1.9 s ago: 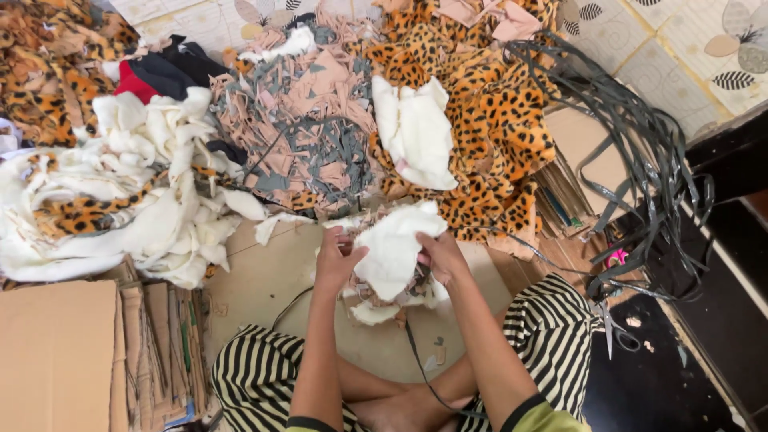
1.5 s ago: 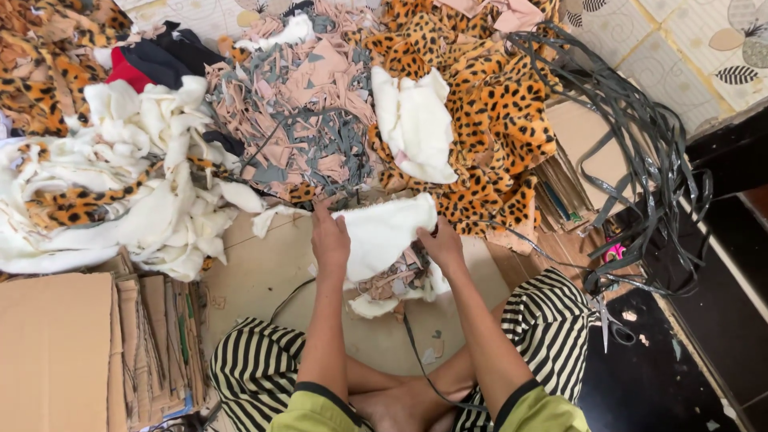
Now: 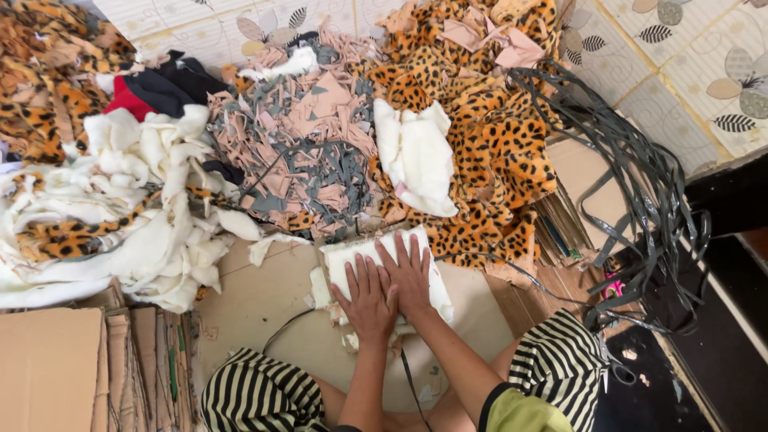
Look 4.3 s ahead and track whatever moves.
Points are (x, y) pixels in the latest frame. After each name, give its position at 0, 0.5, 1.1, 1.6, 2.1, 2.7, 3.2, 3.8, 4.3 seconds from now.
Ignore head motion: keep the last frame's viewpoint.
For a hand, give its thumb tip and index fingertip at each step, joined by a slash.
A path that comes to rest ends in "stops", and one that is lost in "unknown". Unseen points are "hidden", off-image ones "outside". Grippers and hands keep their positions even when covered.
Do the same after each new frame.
oblong white fleece piece: (424, 168) (424, 170) (420, 237) (406, 295) (401, 307) (426, 299) (403, 308) (404, 311) (392, 300)
left hand: (400, 285)/(371, 259) (407, 252)/(398, 237) (403, 224)/(408, 217) (376, 304)/(360, 282) (366, 312)/(358, 303) (386, 281)/(404, 271) (376, 308)/(365, 296) (388, 305)/(380, 286) (412, 305)/(398, 274)
right hand: (377, 267)/(376, 242) (432, 232)/(431, 220) (434, 232)/(438, 231) (437, 289)/(439, 276) (431, 286)/(436, 285) (422, 290)/(430, 283) (436, 305)/(445, 287) (422, 286)/(421, 281) (414, 273)/(416, 259)

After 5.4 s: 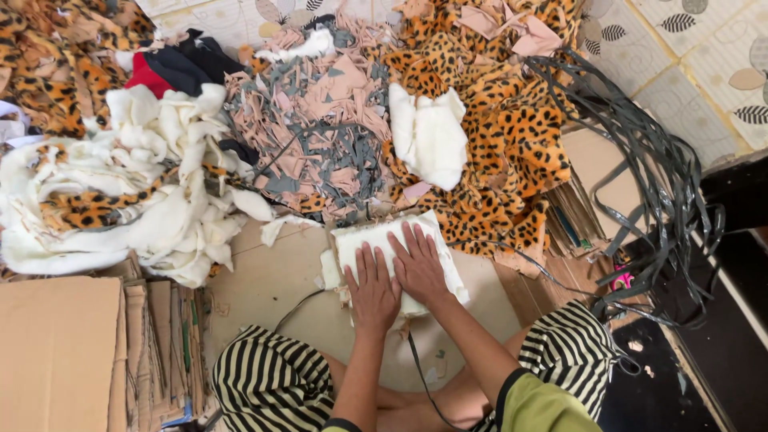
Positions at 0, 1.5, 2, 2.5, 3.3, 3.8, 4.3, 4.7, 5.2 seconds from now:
oblong white fleece piece: (402, 278) (402, 278) (402, 278) (404, 287) (388, 280) (383, 281) (380, 280) (390, 283) (390, 283)
left hand: (396, 279)/(378, 249) (375, 268)/(334, 247) (349, 258)/(330, 249) (376, 270)/(370, 266) (440, 296)/(433, 278) (421, 270)/(418, 268) (425, 273)/(423, 273) (422, 273)/(419, 248) (419, 272)/(420, 245)
right hand: (393, 259)/(387, 235) (426, 222)/(448, 207) (424, 219)/(431, 206) (435, 266)/(438, 258) (448, 287)/(449, 271) (443, 293)/(439, 286) (431, 253)/(437, 241) (433, 255)/(429, 251) (445, 234)/(442, 218)

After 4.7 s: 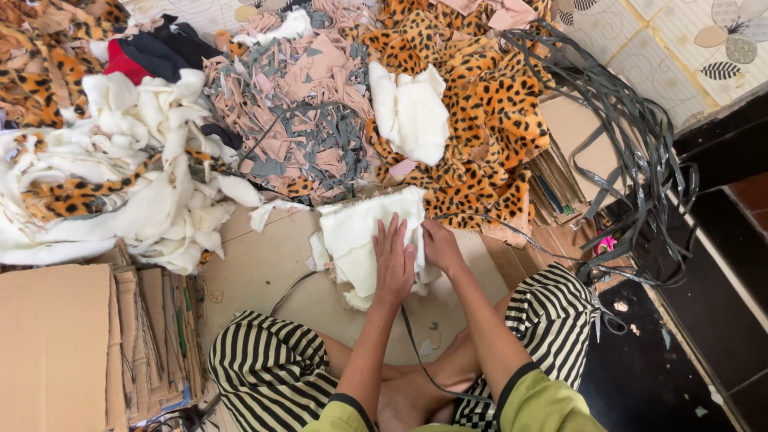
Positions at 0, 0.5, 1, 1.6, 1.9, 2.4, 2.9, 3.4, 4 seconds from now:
left hand: (410, 246)/(406, 222) (407, 245)/(407, 218) (378, 242)/(362, 219) (381, 244)/(364, 220) (380, 243)/(363, 219) (378, 243)/(364, 221) (523, 196)/(525, 190) (571, 182)/(552, 179) (571, 184)/(559, 178)
right hand: (421, 231)/(417, 227) (431, 207)/(428, 192) (383, 232)/(385, 206) (384, 235)/(385, 209) (384, 233)/(384, 207) (382, 229)/(386, 204) (528, 199)/(522, 197) (593, 191)/(597, 180) (583, 197)/(585, 183)

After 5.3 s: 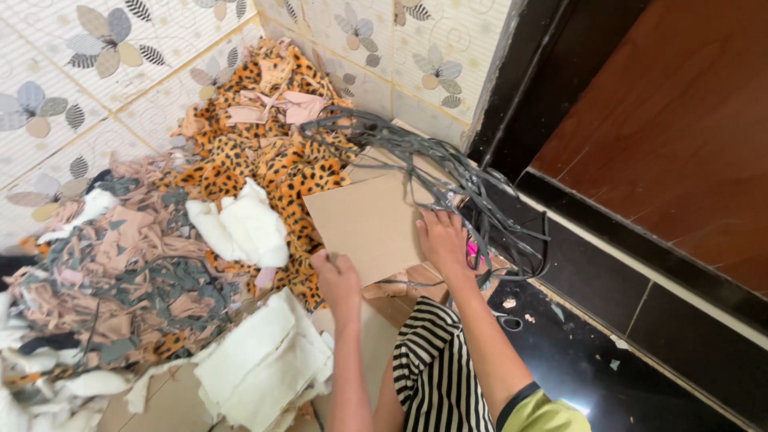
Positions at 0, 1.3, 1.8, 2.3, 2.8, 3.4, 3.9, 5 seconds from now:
square cardboard sheet: (366, 228) (240, 376) (237, 372) (231, 374) (230, 379) (243, 381) stops
small square white fleece piece: hidden (257, 231) (257, 231) (257, 231) (257, 231) (250, 228) (250, 317) (232, 347)
left hand: (338, 259)/(325, 253) (235, 406)/(206, 406) (257, 362)/(237, 345) (260, 361)/(231, 352) (268, 359)/(235, 350) (265, 348)/(232, 341) (225, 332)/(227, 328) (225, 361)/(211, 358)
right hand: (420, 224)/(421, 212) (298, 344)/(289, 307) (263, 363)/(254, 335) (267, 364)/(253, 339) (270, 360)/(252, 338) (269, 226)/(261, 217) (257, 314)/(269, 287) (272, 284)/(271, 274)

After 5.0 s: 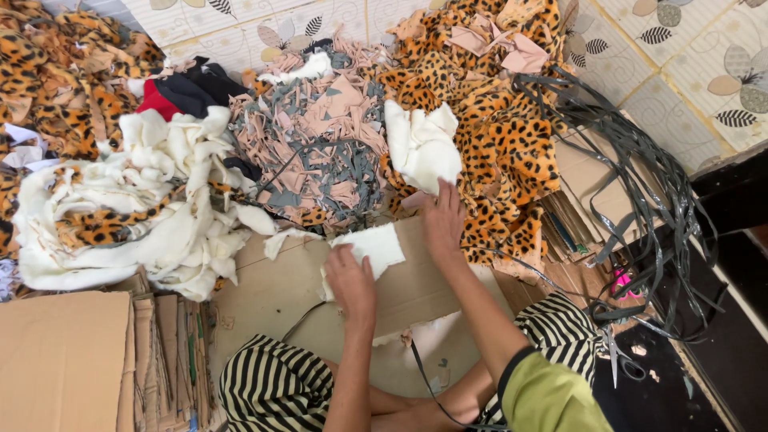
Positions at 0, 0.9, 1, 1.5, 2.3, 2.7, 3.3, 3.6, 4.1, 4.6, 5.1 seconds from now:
rounded white fleece piece: (432, 162) (403, 279) (394, 293) (384, 307) (404, 302) (395, 303) (408, 291) (404, 317) (390, 300) (389, 299) (418, 302)
left hand: (364, 258)/(354, 249) (369, 274)/(363, 268) (360, 281)/(353, 279) (355, 289)/(346, 288) (399, 319)/(393, 314) (400, 315)/(396, 305) (386, 295)/(390, 270) (388, 297)/(394, 289) (370, 275)/(359, 265) (359, 280)/(356, 267) (400, 307)/(393, 299)
right hand: (424, 213)/(429, 204) (419, 261)/(423, 259) (412, 278)/(415, 274) (407, 296)/(409, 290) (400, 274)/(399, 268) (405, 263)/(403, 259) (428, 284)/(434, 261) (404, 299)/(399, 284) (414, 300)/(409, 289) (416, 299)/(409, 292) (416, 267)/(408, 266)

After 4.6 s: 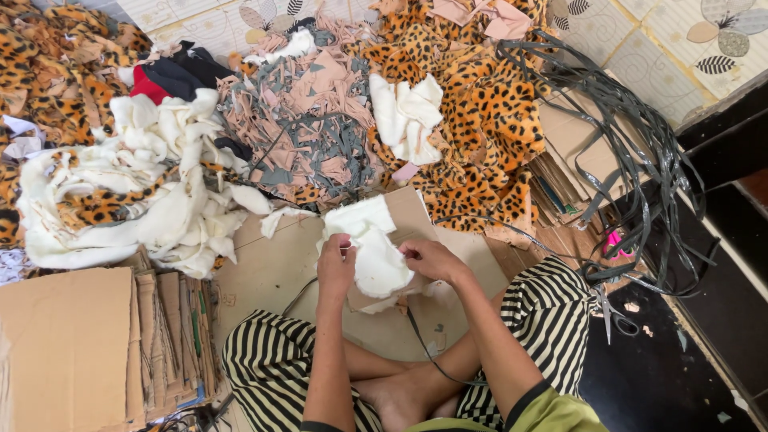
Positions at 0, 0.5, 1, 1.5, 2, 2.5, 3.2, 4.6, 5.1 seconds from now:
rounded white fleece piece: (379, 264) (406, 264) (389, 257) (410, 252) (413, 256) (412, 241) (414, 246) stops
small white fleece scrap: hidden hidden hidden hidden hidden (420, 140) (420, 140) (403, 187) (396, 203)
left hand: (352, 250)/(348, 239) (392, 274)/(385, 268) (379, 272)/(377, 265) (405, 272)/(405, 278) (390, 271)/(386, 268) (392, 231)/(375, 215) (393, 242)/(390, 223) (394, 177)/(391, 170) (376, 210)/(380, 204)
right hand: (407, 266)/(400, 259) (405, 233)/(398, 234) (407, 247)/(410, 243) (423, 233)/(426, 229) (434, 258)/(439, 239) (423, 239)/(427, 239) (429, 256)/(435, 248) (428, 198)/(408, 189) (423, 201)/(406, 188)

